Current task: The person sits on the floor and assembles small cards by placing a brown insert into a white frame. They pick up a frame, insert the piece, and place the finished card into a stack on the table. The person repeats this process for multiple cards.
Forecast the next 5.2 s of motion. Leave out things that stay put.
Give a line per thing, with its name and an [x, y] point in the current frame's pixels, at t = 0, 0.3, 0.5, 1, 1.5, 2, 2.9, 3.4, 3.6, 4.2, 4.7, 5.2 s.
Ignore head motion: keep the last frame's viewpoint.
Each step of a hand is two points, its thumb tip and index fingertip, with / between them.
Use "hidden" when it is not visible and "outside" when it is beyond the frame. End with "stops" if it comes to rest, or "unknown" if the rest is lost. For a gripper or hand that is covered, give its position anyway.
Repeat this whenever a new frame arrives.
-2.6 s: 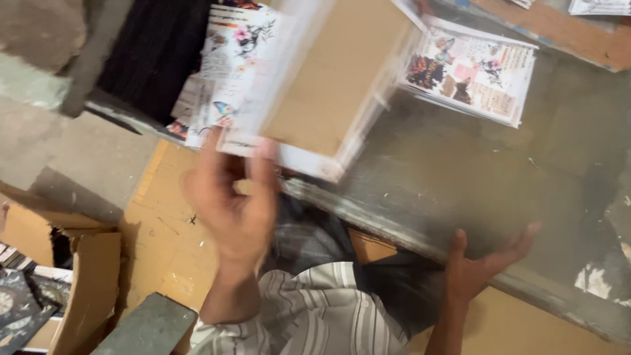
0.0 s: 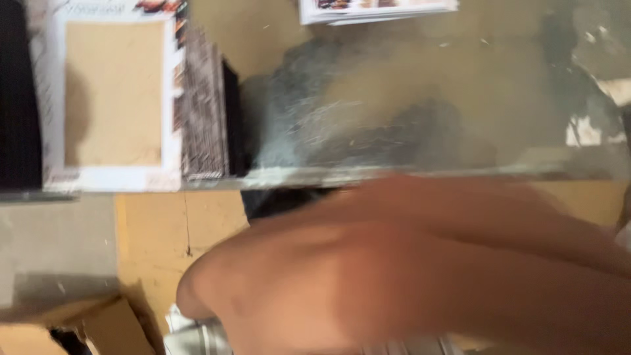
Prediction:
brown board with printed paper cover: [375, 6] [375, 6] [375, 6] [375, 6] [375, 6] [375, 6] outside outside outside outside [397, 138] [399, 148]
left hand: [462, 250]/[489, 205] [411, 107]/[415, 78] [416, 43]/[416, 20] [422, 5]/[421, 2] outside [423, 10]/[420, 9] outside outside outside outside outside/[336, 3] [368, 144]/[392, 121]

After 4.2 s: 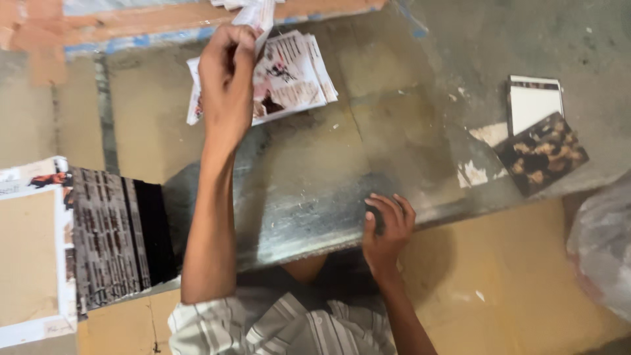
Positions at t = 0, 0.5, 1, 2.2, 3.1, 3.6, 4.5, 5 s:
brown board with printed paper cover: [242, 44] [319, 215] [327, 223] [337, 197] [314, 204] [304, 208] [308, 197] [306, 193]
left hand: [248, 34]/[256, 52] [209, 132]/[212, 132] [293, 223]/[312, 197] [286, 178]/[303, 157] [289, 191]/[304, 145] [279, 200]/[303, 163] [282, 188]/[265, 148] [273, 204]/[282, 190]
right hand: [371, 210]/[375, 198] [352, 246]/[346, 230] [339, 222]/[334, 196] [352, 161]/[355, 148] [337, 191]/[320, 170] [341, 178]/[340, 149] [304, 219]/[328, 156] [339, 209]/[332, 201]

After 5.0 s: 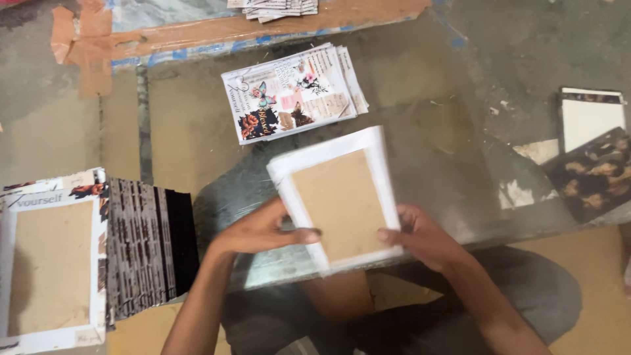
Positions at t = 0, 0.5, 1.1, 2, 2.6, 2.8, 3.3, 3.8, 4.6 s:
brown board with printed paper cover: [340, 205] [361, 215] [363, 218] [375, 221] [374, 235] [370, 237] [368, 240] [355, 244] [347, 253]
left hand: [308, 223]/[317, 208] [329, 211]/[359, 187] [331, 224]/[347, 196] [347, 224]/[335, 235] [340, 186]/[356, 208] [339, 182]/[348, 212] [354, 195]/[364, 196] [337, 199]/[341, 192] [335, 222]/[350, 206]
right hand: [376, 229]/[368, 219] [390, 203]/[387, 189] [365, 222]/[366, 189] [402, 209]/[418, 180] [418, 186]/[401, 193] [414, 191]/[400, 199] [399, 203]/[398, 203] [392, 210]/[393, 198] [360, 246]/[366, 200]

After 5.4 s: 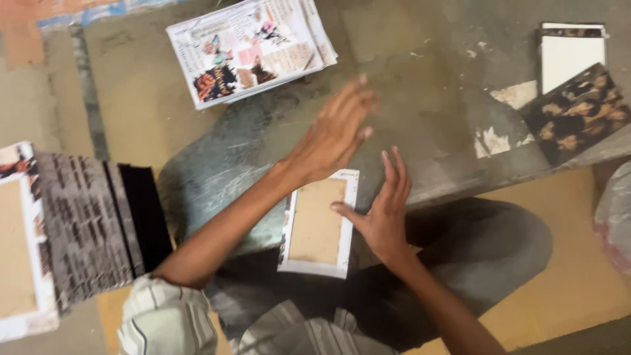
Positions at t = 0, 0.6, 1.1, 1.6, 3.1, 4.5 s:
brown board with printed paper cover: [318, 222] [323, 224] [395, 168] [342, 202] [327, 220] [327, 224]
left hand: [367, 132]/[372, 114] [360, 165]/[346, 147] [320, 192]/[328, 177] [298, 166]/[317, 191] [322, 173]/[322, 156] [329, 181]/[329, 164]
right hand: [332, 210]/[386, 159] [330, 248]/[371, 173] [425, 176]/[443, 145] [388, 160]/[371, 175] [344, 180]/[346, 172] [342, 190]/[338, 189]

